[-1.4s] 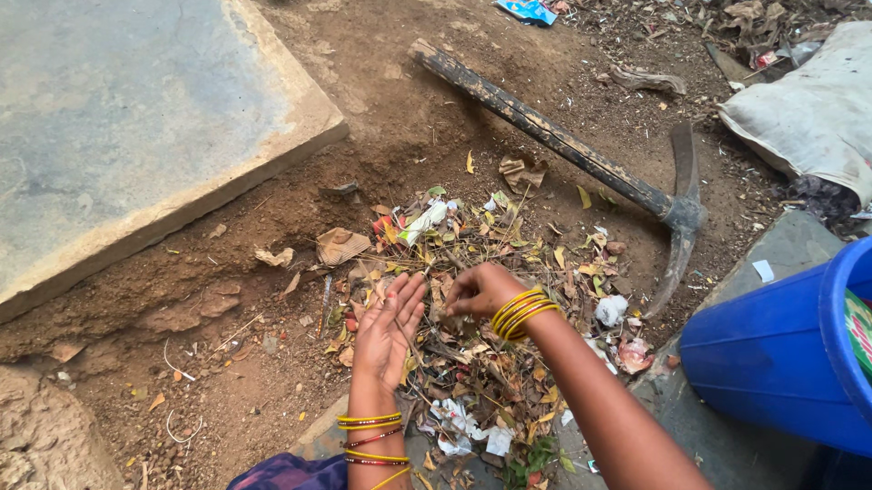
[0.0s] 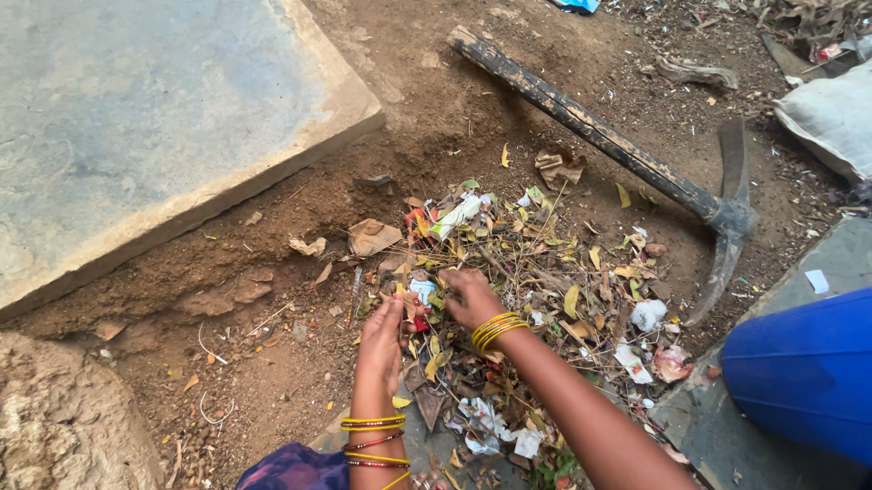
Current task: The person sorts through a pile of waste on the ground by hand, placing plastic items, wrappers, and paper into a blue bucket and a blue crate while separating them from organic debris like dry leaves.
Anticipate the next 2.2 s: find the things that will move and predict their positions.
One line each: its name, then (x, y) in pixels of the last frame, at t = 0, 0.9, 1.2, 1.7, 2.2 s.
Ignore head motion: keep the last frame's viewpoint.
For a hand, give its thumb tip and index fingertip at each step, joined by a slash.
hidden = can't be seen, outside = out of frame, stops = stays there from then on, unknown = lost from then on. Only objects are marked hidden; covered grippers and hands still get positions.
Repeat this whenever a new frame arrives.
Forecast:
bunch of thin dry twigs: hidden (324, 251) (317, 246) (336, 244) (342, 247)
left hand: (396, 300)/(415, 296) (351, 295)/(383, 295) (350, 292)/(383, 292) (368, 290)/(398, 289) (379, 291)/(410, 286)
right hand: (445, 305)/(441, 270) (472, 331)/(471, 328) (497, 339)/(498, 334) (756, 294)/(772, 278) (832, 317)/(839, 284)

